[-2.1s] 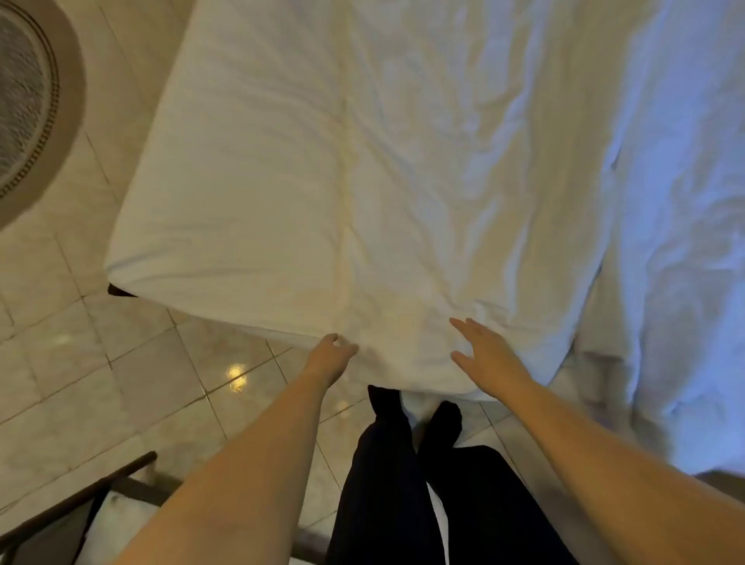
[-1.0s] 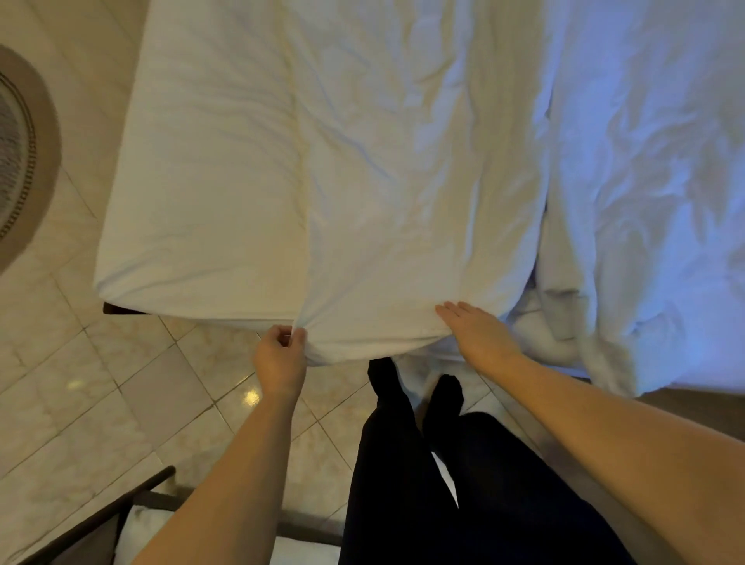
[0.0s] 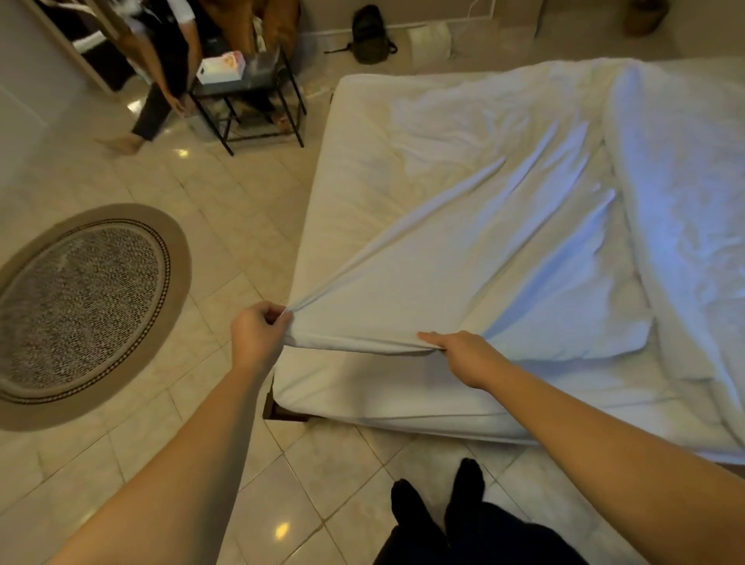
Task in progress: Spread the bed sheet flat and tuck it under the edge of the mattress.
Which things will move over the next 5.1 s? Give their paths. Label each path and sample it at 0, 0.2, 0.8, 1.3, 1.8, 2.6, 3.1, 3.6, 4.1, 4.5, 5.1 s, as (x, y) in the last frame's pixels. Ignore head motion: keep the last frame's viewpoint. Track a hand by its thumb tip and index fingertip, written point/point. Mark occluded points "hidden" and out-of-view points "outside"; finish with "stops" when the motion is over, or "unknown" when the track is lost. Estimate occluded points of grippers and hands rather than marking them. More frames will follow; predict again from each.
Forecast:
white bed sheet: (559, 215) (519, 213) (416, 230) (402, 261) (507, 258) stops
left hand: (288, 314)/(291, 317) (252, 320)/(256, 321) (184, 352)/(183, 355) (222, 370)/(225, 363) (257, 375)/(268, 363) (333, 358)/(341, 337) (465, 390)/(470, 362) (590, 373)/(588, 349) (672, 362)/(661, 341) (699, 393)/(674, 368) (675, 397)/(654, 370)
right hand: (455, 346)/(420, 331) (413, 345)/(382, 335) (317, 379)/(295, 359) (314, 401)/(307, 383) (329, 379)/(329, 364) (473, 412)/(475, 381) (655, 492)/(657, 447) outside outside outside outside

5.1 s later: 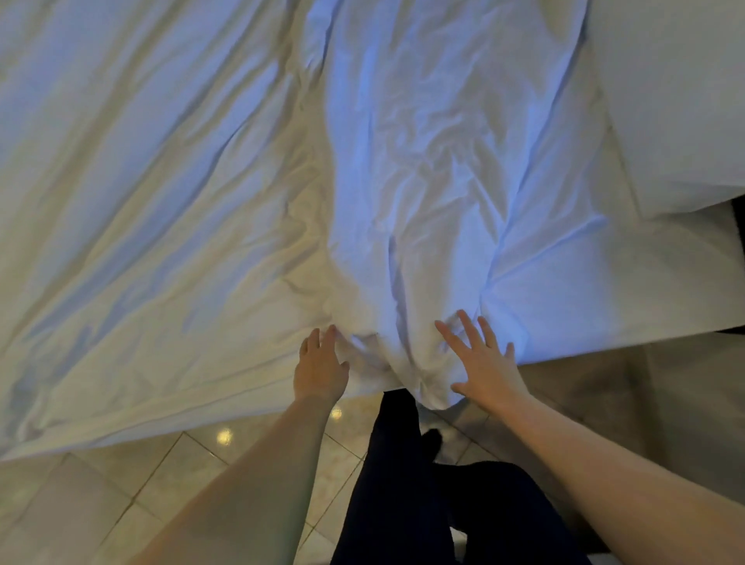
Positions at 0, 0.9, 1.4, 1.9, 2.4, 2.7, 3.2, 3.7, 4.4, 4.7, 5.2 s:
white bed sheet: (268, 186) (311, 170) (370, 181) (429, 161) (495, 150) (529, 118) (487, 124) (516, 133) (635, 110) (611, 122) (593, 109)
left hand: (343, 363)/(334, 330) (343, 355)/(347, 358) (376, 404)/(385, 407) (582, 286)/(547, 262) (626, 262)/(599, 259) (654, 251)/(622, 239) (591, 291)/(557, 261) (632, 250)/(604, 236) outside outside outside/(738, 212)
right hand: (449, 389)/(443, 320) (617, 296)/(608, 287) (689, 314)/(678, 302) (694, 289)/(690, 278) (688, 303)/(708, 304) (741, 310)/outside (727, 316)/(717, 316) outside/(735, 303) outside outside outside

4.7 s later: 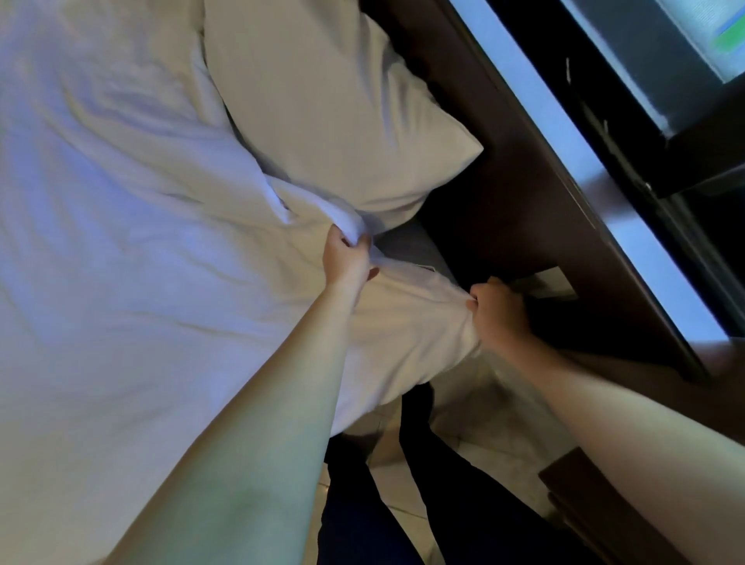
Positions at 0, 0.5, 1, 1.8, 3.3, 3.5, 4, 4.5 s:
white bed sheet: (128, 262) (96, 264) outside (15, 318) stops
left hand: (365, 238)/(358, 228) (375, 269)/(356, 265) (323, 288)/(301, 283) outside outside outside outside outside
right hand: (473, 298)/(478, 304) (467, 302)/(468, 300) (435, 299)/(445, 278) (254, 385)/(264, 334) outside outside outside outside

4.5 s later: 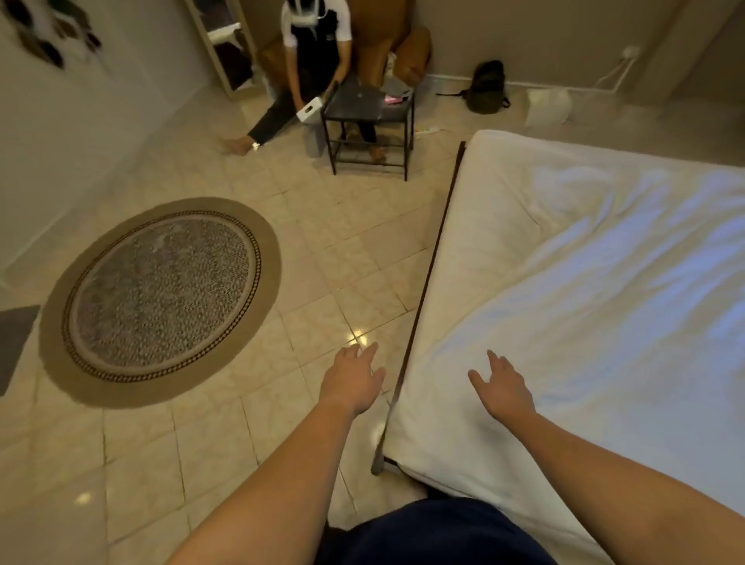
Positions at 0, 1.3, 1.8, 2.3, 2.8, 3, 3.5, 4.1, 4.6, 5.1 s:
white bed sheet: (629, 338) (629, 338) (629, 338) (629, 338) (629, 338) (629, 338) (629, 338) (608, 322) (617, 279) (579, 254)
left hand: (382, 365)/(372, 340) (390, 180)/(400, 174) (422, 140)/(433, 139) (472, 122)/(482, 122) (509, 131)/(521, 135) (516, 133)/(530, 138) (519, 164)/(536, 168) (534, 157)/(535, 163) (517, 105)/(512, 102) (493, 100)/(488, 100)
right hand: (472, 370)/(491, 354) (448, 232)/(474, 238) (461, 193)/(483, 206) (497, 181)/(516, 194) (514, 174)/(531, 189) (513, 171)/(528, 185) (525, 188)/(539, 194) (533, 201)/(535, 204) (504, 142)/(503, 138) (476, 127)/(473, 128)

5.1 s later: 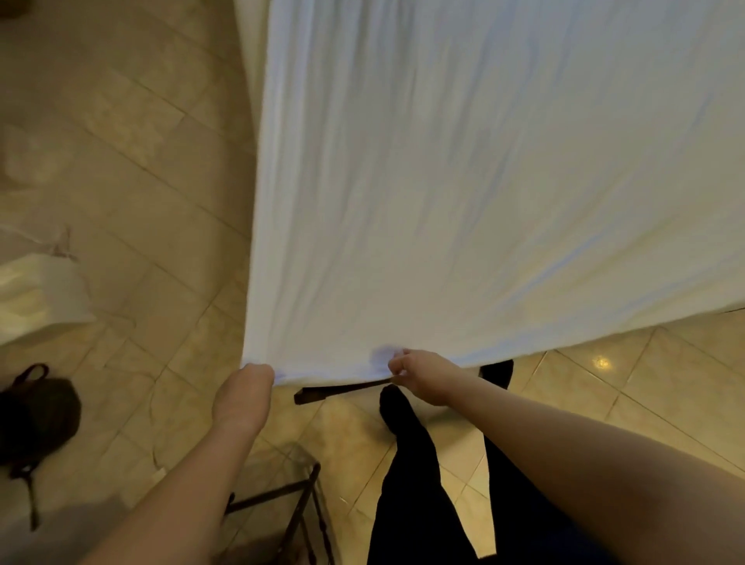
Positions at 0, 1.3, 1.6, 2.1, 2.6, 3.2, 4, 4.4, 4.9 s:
white bed sheet: (495, 146) (535, 89) stops
left hand: (276, 373)/(270, 387) (296, 382)/(288, 354) (322, 362)/(307, 324) (319, 290)/(312, 251) (144, 215)/(159, 184) outside outside outside outside
right hand: (394, 376)/(406, 381) (433, 341)/(438, 309) (480, 315)/(481, 276) (475, 292)/(487, 257) (316, 258)/(356, 233) (181, 181)/(236, 157) outside outside outside

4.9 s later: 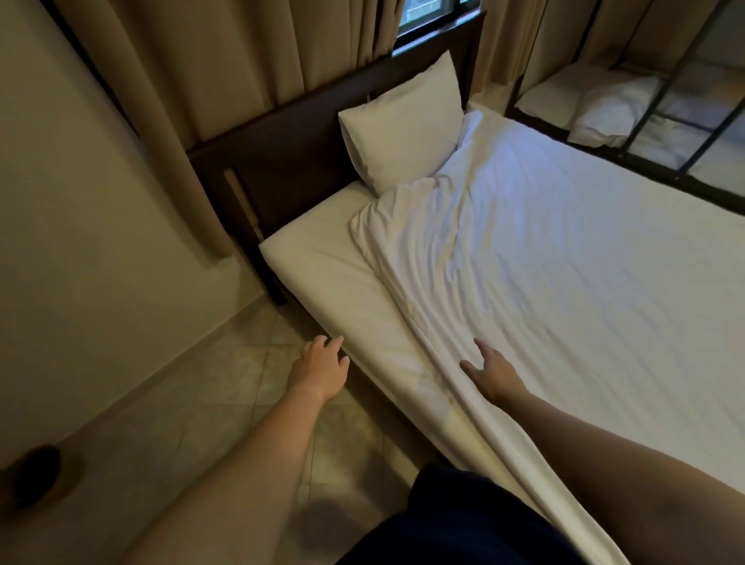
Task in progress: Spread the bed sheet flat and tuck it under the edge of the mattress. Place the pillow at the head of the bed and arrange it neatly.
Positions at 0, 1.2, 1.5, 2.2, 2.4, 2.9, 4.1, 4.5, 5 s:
white pillow: (405, 130) (405, 130) (405, 130) (405, 130) (405, 130) (403, 132) (393, 109) (454, 144) (567, 235)
left hand: (344, 354)/(339, 335) (338, 201)/(340, 197) (329, 175)/(334, 172) (358, 123)/(361, 117) (375, 110)/(378, 100) (388, 120)/(385, 99) (394, 46)/(398, 46) (449, 72)/(450, 84) (559, 178)/(560, 181)
right hand: (463, 361)/(477, 340) (404, 232)/(422, 228) (388, 207)/(408, 207) (385, 166)/(401, 170) (391, 158)/(406, 164) (403, 145)/(414, 157) (410, 118)/(402, 122) (483, 143)/(470, 143) (617, 234)/(612, 244)

